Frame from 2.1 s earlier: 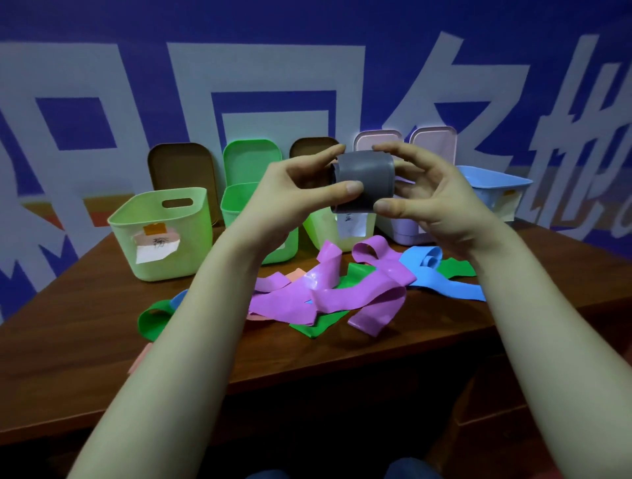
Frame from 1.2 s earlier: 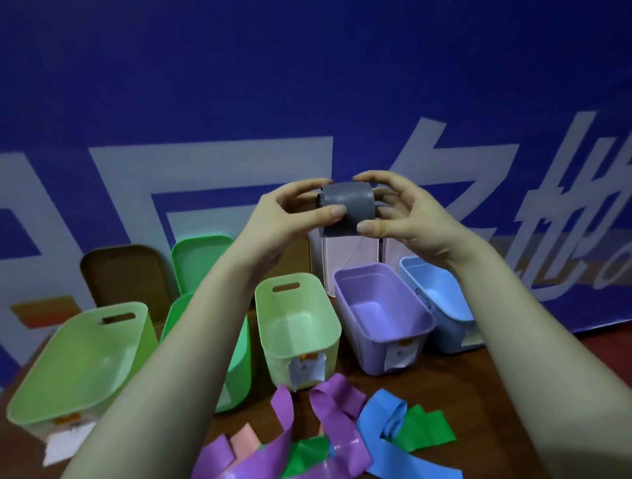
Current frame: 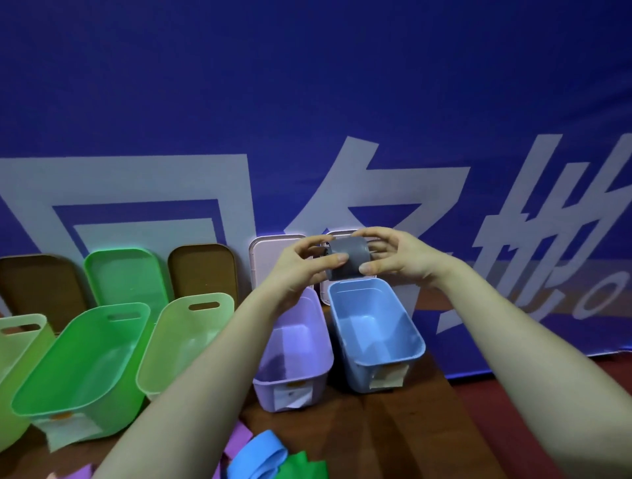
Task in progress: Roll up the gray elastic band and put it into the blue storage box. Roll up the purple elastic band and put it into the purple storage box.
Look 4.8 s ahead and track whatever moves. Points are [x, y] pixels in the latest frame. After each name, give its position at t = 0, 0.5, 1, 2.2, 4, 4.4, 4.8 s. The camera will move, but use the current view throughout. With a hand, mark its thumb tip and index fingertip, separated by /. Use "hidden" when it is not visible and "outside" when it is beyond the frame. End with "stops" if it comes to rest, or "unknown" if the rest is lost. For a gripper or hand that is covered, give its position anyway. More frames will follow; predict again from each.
rolled gray elastic band: [350, 257] [366, 274] [363, 297] [358, 309] [354, 315] stops
left hand: [344, 259]/[337, 240] [364, 281]/[359, 268] [355, 301]/[357, 297] [349, 315]/[342, 311] [350, 296]/[341, 285] [303, 284]/[297, 268] [183, 345]/[180, 330]
right hand: [361, 274]/[351, 239] [373, 291]/[366, 269] [365, 312]/[361, 293] [363, 323]/[362, 304] [367, 291]/[372, 279] [327, 278]/[326, 268] [203, 335]/[202, 328]

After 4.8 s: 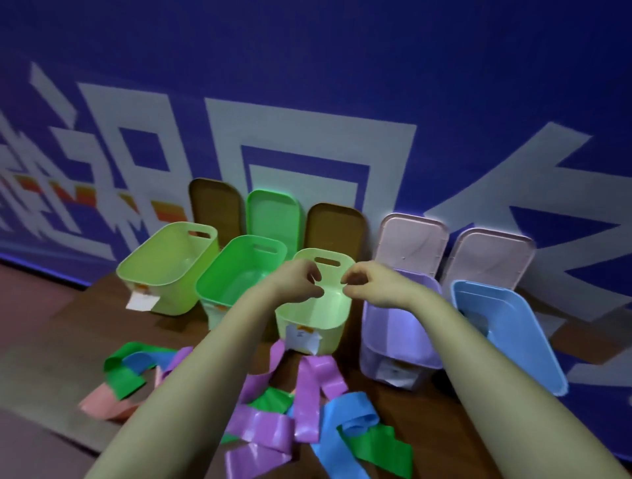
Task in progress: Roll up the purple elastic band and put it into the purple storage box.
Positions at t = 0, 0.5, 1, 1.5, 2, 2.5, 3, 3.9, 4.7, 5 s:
purple elastic band: [265, 435] [265, 435] [265, 435] [265, 435] [265, 435] [248, 422] [233, 405] [98, 467] [116, 447] [118, 432]
left hand: [323, 291]/[320, 277] [210, 309]/[220, 295] [187, 344]/[197, 338] [228, 349]/[216, 348] [222, 362]/[233, 343] [214, 409]/[217, 399] [207, 408]/[215, 391] [29, 409]/[57, 416] [104, 368]/[116, 379] [104, 358]/[121, 363]
right hand: [343, 289]/[340, 282] [221, 314]/[230, 303] [196, 356]/[209, 347] [231, 350]/[233, 345] [239, 361]/[249, 347] [242, 432]/[247, 411] [229, 415]/[234, 398] outside/[87, 472] [196, 398]/[191, 396] [211, 362]/[216, 354]

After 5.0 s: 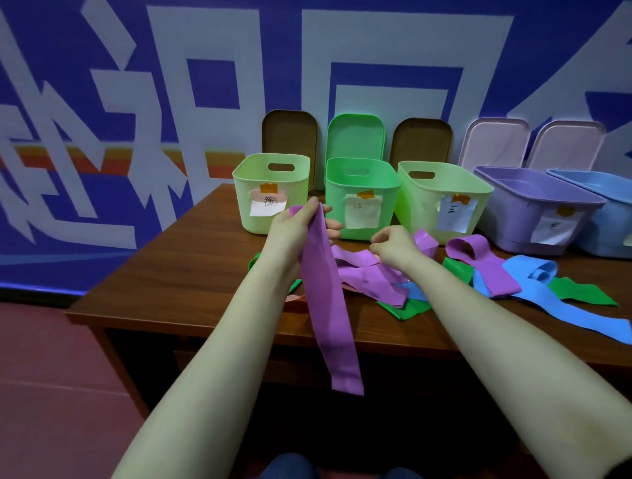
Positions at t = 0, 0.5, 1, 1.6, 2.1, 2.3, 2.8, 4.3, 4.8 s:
purple elastic band: [327, 299] [320, 295] [324, 289] [334, 277] [338, 283] [326, 284] [345, 277] [296, 295] [278, 296]
purple elastic band: [370, 277] [371, 274] [389, 217] [426, 158] [402, 311] [366, 281] [367, 296] [302, 299] [281, 298]
purple elastic band: [423, 245] [423, 245] [423, 245] [423, 245] [423, 245] [423, 245] [423, 245] [423, 245] [410, 259]
left hand: [317, 199]/[330, 210] [305, 195]/[320, 206] [307, 182]/[323, 193] [317, 164]/[333, 170] [332, 115]/[358, 129] [333, 108]/[366, 122] [319, 97]/[374, 131] [295, 186]/[319, 199] [282, 190]/[307, 205]
right hand: [372, 248]/[370, 243] [380, 248]/[374, 244] [418, 148]/[422, 140] [456, 79]/[463, 66] [370, 155]/[369, 138] [362, 161]/[358, 148] [358, 146]/[365, 126] [350, 238]/[346, 233] [348, 278]/[331, 268]

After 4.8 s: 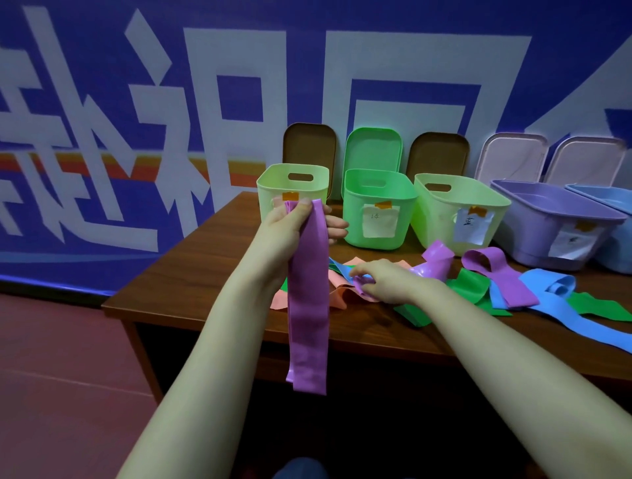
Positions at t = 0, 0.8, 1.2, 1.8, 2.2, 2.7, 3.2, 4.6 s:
purple elastic band: [303, 296] [322, 286] [331, 276] [354, 265] [372, 274] [385, 275] [429, 295] [470, 299]
purple elastic band: [310, 296] [333, 284] [340, 273] [361, 262] [377, 274] [390, 275] [433, 295] [470, 299]
purple elastic band: [427, 269] [453, 216] [473, 237] hidden hidden [531, 314] [598, 332] [565, 308]
left hand: [310, 198]/[332, 212] [332, 174]/[356, 186] [317, 144]/[348, 155] [364, 103]/[394, 118] [379, 87]/[425, 122] [379, 94]/[442, 145] [418, 116]/[481, 166] [494, 207]/[510, 229]
right hand: [365, 285]/[349, 275] [441, 167]/[450, 153] [445, 103]/[450, 92] [392, 152]/[392, 133] [402, 132]/[405, 115] [412, 143]/[426, 123] [451, 172]/[442, 157] [527, 287]/[533, 277]

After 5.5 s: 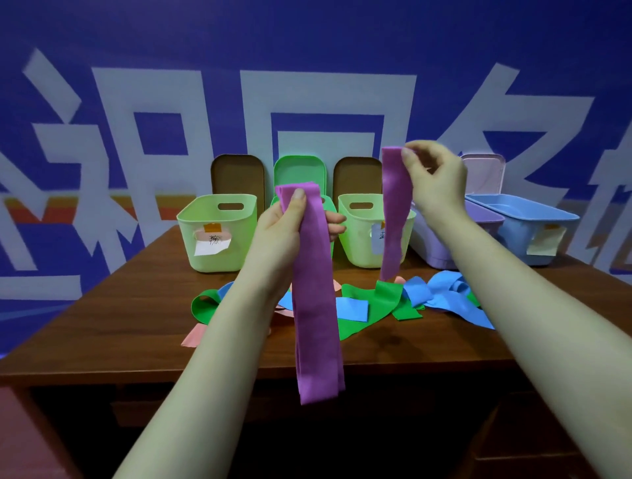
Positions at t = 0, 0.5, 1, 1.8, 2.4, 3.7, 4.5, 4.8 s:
purple elastic band: [316, 291] [277, 251] [282, 261] [297, 264] [277, 277] [310, 253] [326, 268] [342, 289]
purple elastic band: [316, 291] [279, 251] [288, 261] [297, 264] [280, 276] [310, 253] [326, 268] [344, 289]
purple elastic band: [317, 291] [281, 251] [292, 261] [297, 264] [283, 276] [310, 253] [327, 268] [346, 289]
purple elastic band: [396, 210] [341, 258] [302, 264] [295, 267] [285, 279] [311, 254] [328, 269] [347, 290]
left hand: [302, 188]/[325, 204] [258, 145]/[280, 156] [261, 112]/[308, 134] [251, 117]/[318, 146] [256, 114]/[327, 161] [307, 169]/[304, 161] [302, 171]/[303, 117] [278, 110]/[305, 139]
right hand: [407, 150]/[405, 145] [353, 118]/[349, 109] [286, 139]/[296, 125] [291, 133]/[303, 126] [296, 149]/[292, 147] [316, 130]/[314, 125] [332, 175]/[317, 123] [331, 177]/[312, 142]

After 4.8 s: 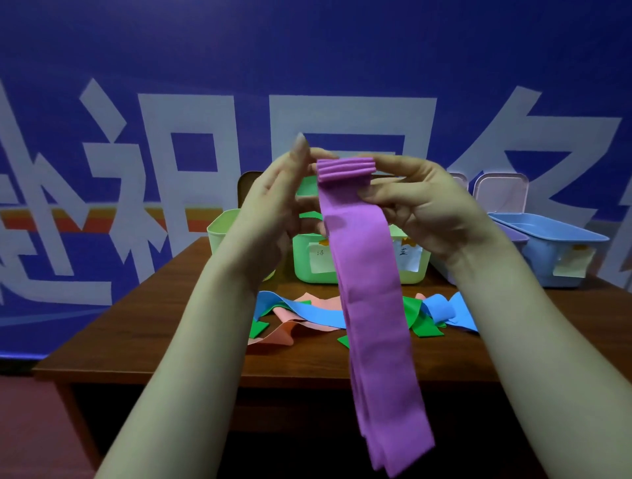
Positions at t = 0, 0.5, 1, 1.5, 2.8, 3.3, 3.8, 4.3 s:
purple elastic band: [370, 301] [352, 288] [340, 282] [354, 300] [350, 285] [354, 279] [352, 271] [349, 265]
purple elastic band: [372, 301] [352, 288] [340, 282] [354, 300] [350, 285] [354, 279] [352, 271] [349, 265]
purple elastic band: [374, 301] [354, 288] [340, 282] [354, 300] [350, 285] [354, 279] [352, 271] [349, 265]
purple elastic band: [376, 301] [354, 288] [341, 282] [354, 300] [350, 285] [354, 279] [352, 271] [349, 265]
left hand: [317, 138]/[339, 162] [335, 173]/[348, 197] [342, 189]/[351, 200] [339, 214]/[344, 189] [349, 208]/[358, 208] [349, 236]/[351, 199] [349, 242]/[336, 173] [353, 213]/[345, 211]
right hand: [361, 196]/[344, 165] [359, 201]/[346, 177] [360, 175]/[337, 198] [354, 210]/[342, 194] [359, 232]/[360, 212] [360, 203]/[339, 212] [363, 222]/[349, 196] [363, 238]/[356, 193]

